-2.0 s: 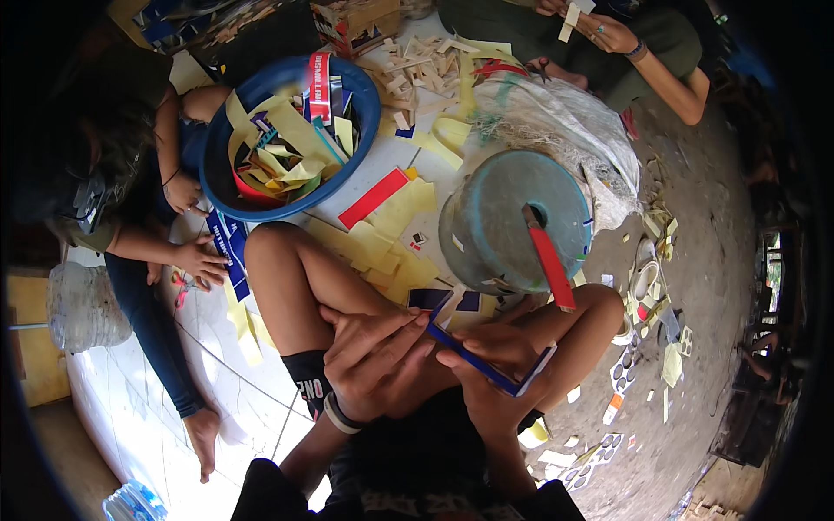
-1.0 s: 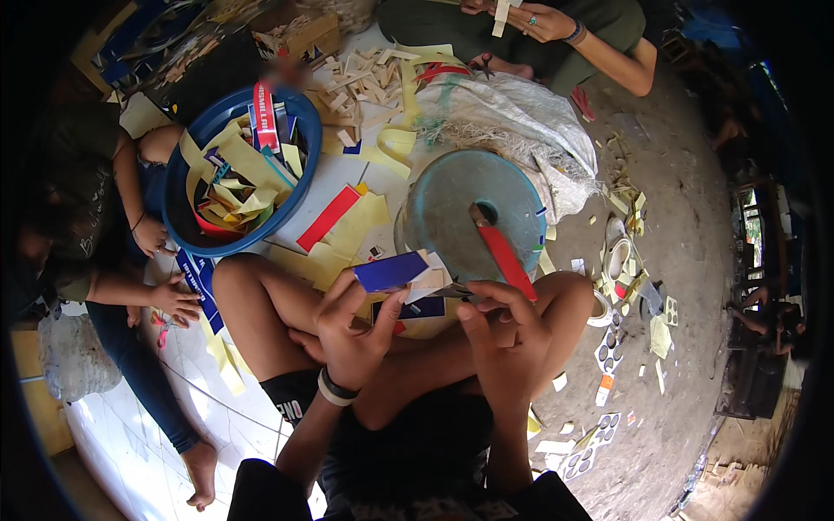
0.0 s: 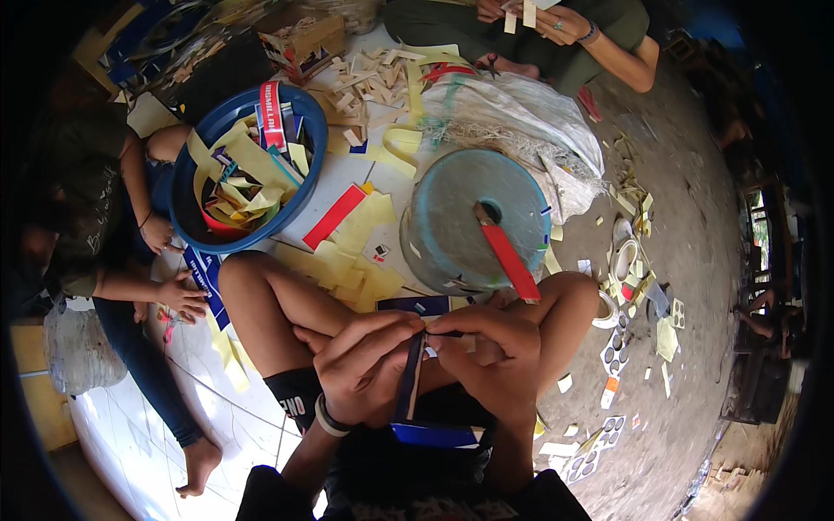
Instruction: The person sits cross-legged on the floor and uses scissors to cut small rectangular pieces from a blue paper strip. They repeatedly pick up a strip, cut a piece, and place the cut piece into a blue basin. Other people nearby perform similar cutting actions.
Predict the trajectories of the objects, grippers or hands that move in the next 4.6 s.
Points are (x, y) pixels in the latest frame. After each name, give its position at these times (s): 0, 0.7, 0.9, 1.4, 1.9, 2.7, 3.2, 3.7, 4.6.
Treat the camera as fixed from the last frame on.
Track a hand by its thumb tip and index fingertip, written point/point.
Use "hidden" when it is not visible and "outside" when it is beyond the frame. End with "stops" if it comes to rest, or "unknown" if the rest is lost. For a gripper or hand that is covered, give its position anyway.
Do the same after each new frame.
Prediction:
blue BISMILLAH sticker-covered wooden frame: (412, 380) (455, 366) (464, 347) (453, 332) (452, 328) (451, 286) (423, 229) (433, 212) (439, 205)
red utility knife: (508, 255) (508, 255) (508, 255) (508, 255) (508, 255) (508, 255) (503, 248) (480, 279) (463, 270)
left hand: (411, 345)/(413, 323) (426, 363)/(419, 333) (422, 363)/(417, 331) (413, 364)/(410, 336) (409, 352)/(410, 323) (427, 321)/(430, 293) (410, 244)/(428, 226) (424, 227)/(428, 219) (432, 221)/(434, 214)
right hand: (436, 342)/(436, 320) (443, 352)/(445, 335) (443, 365)/(458, 328) (456, 362)/(456, 343) (448, 350)/(452, 324) (440, 330)/(442, 321) (501, 259)/(517, 231) (483, 298)/(486, 272) (464, 286)/(463, 259)

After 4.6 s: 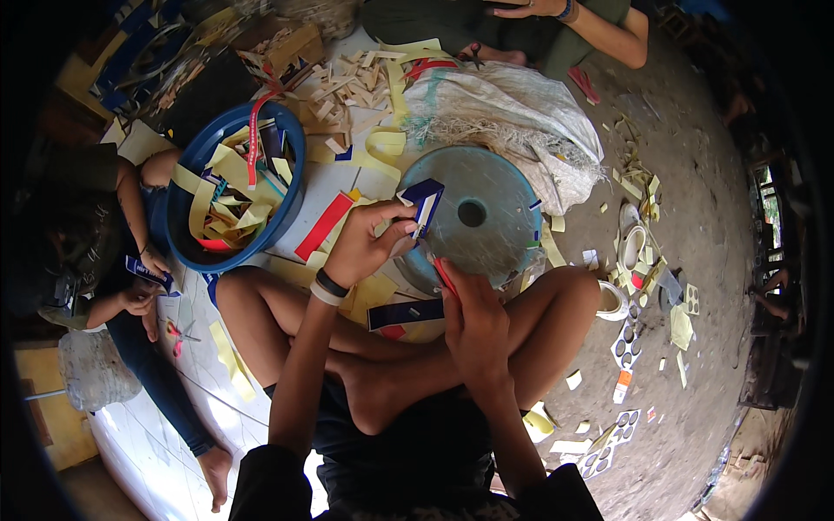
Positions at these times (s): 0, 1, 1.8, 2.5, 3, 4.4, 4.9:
blue BISMILLAH sticker-covered wooden frame: (420, 208) (421, 207) (386, 351) (386, 446) (344, 437) (395, 485) (378, 464)
red utility knife: (444, 276) (457, 281) (480, 249) stops
left hand: (414, 227)/(416, 218) (412, 224)/(415, 214) (393, 334)/(371, 318) (394, 408)/(377, 364) (385, 409)/(361, 371) (399, 433)/(389, 429) (386, 418)/(378, 403)
right hand: (450, 292)/(446, 264) (460, 291)/(456, 262) (419, 320)/(417, 287) (417, 382)/(397, 364) (392, 419)/(383, 390) (395, 420)/(395, 399) (407, 416)/(394, 380)

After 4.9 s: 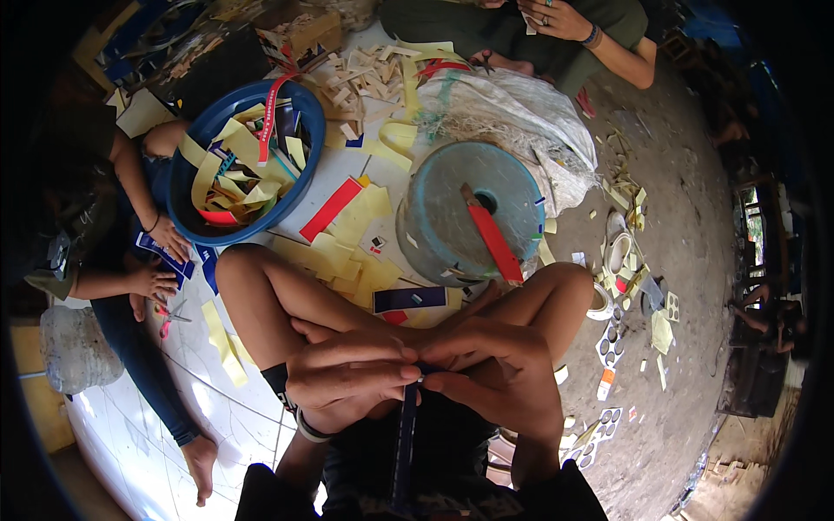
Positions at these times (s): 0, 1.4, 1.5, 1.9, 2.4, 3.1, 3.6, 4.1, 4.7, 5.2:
blue BISMILLAH sticker-covered wooden frame: (407, 436) (452, 396) (460, 395) (471, 377) (464, 381) (448, 403) (440, 389) (430, 394) (315, 334) (353, 370)
left hand: (412, 389)/(410, 371) (424, 373)/(424, 340) (427, 373)/(429, 341) (431, 374)/(429, 343) (429, 373)/(426, 323) (402, 390)/(407, 359) (401, 384)/(401, 352) (404, 379)/(404, 349) (357, 330)/(329, 307) (389, 339)/(363, 322)
right hand: (432, 387)/(425, 347) (438, 366)/(436, 340) (446, 363)/(442, 340) (452, 345)/(440, 338) (452, 344)/(444, 331) (425, 362)/(417, 345) (421, 361)/(418, 346) (416, 351)/(421, 340) (445, 331)/(444, 285) (418, 356)/(428, 297)

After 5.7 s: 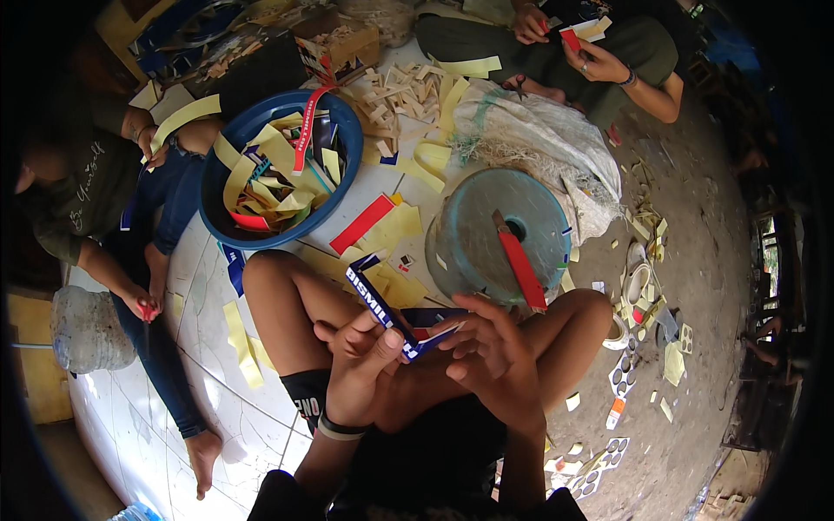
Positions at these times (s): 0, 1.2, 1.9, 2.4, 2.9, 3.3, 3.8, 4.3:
blue BISMILLAH sticker-covered wooden frame: (383, 310) (417, 342) (433, 292) (432, 300) (424, 304) (419, 310) (411, 315) (423, 322)
left hand: (396, 335)/(404, 320) (410, 365)/(444, 339) (424, 338)/(431, 319) (436, 346)/(440, 324) (442, 355)/(440, 331) (436, 355)/(437, 331) (434, 359)/(433, 342) (434, 369)/(431, 348)
right hand: (439, 376)/(458, 300) (470, 384)/(455, 367) (439, 358)/(447, 343) (442, 369)/(448, 357) (445, 373)/(452, 359) (444, 371)/(451, 360) (440, 373)/(446, 361) (442, 381)/(440, 371)

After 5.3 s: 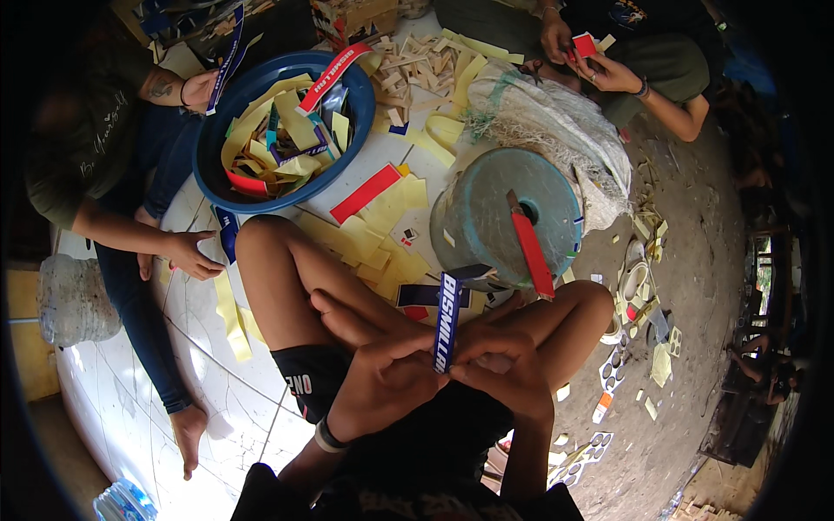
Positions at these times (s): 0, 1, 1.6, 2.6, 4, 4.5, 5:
blue BISMILLAH sticker-covered wooden frame: (447, 320) (470, 334) (477, 239) (456, 268) (484, 273) (488, 269) (491, 266)
red utility knife: (532, 249) (532, 249) (527, 236) (505, 285) (518, 278) (516, 271) (512, 266)
left hand: (438, 385)/(450, 341) (451, 376)/(460, 328) (464, 261)/(460, 239) (445, 270)/(464, 243) (476, 291)/(485, 263) stops
right hand: (454, 374)/(453, 364) (454, 370)/(453, 358) (528, 250)/(549, 225) (490, 300)/(510, 268) (504, 299)/(516, 267) (496, 312)/(524, 256) (503, 298)/(523, 252)

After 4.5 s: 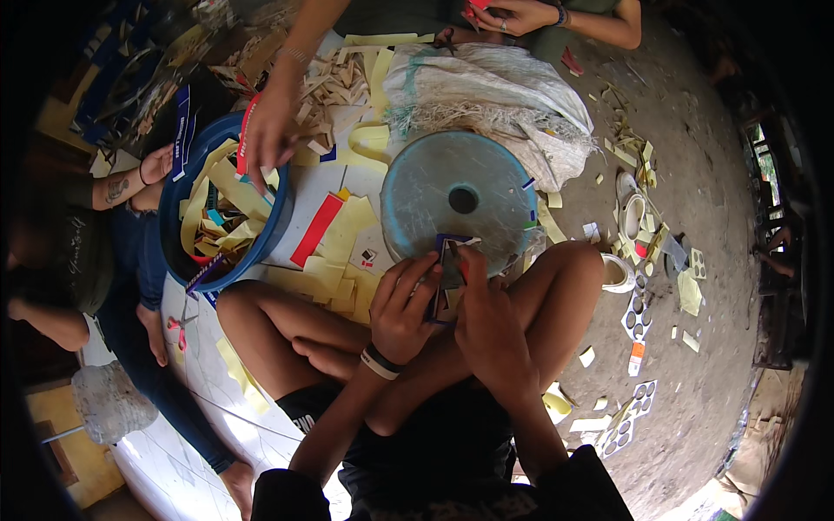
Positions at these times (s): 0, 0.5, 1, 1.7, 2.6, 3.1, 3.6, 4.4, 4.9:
blue BISMILLAH sticker-covered wooden frame: (440, 271) (443, 267) (449, 265) (346, 286) (377, 288) (401, 321) (411, 341) (363, 326) (400, 369)
red utility knife: (463, 268) (457, 264) (462, 253) (469, 236) (473, 244) stops
left hand: (436, 296)/(438, 266) (437, 297)/(439, 267) (441, 295)/(443, 267) (340, 294)/(354, 275) (403, 346)/(391, 304) (405, 362)/(384, 323) (394, 359)/(379, 339) (394, 350)/(370, 314) (387, 367)/(378, 345)
right hand: (462, 312)/(470, 247) (465, 297)/(469, 243) (470, 294)/(466, 263) (465, 260)/(467, 206) (427, 341)/(419, 327) (423, 347)/(414, 326) (421, 332)/(414, 308) (401, 349)/(397, 318) (410, 357)/(408, 324)

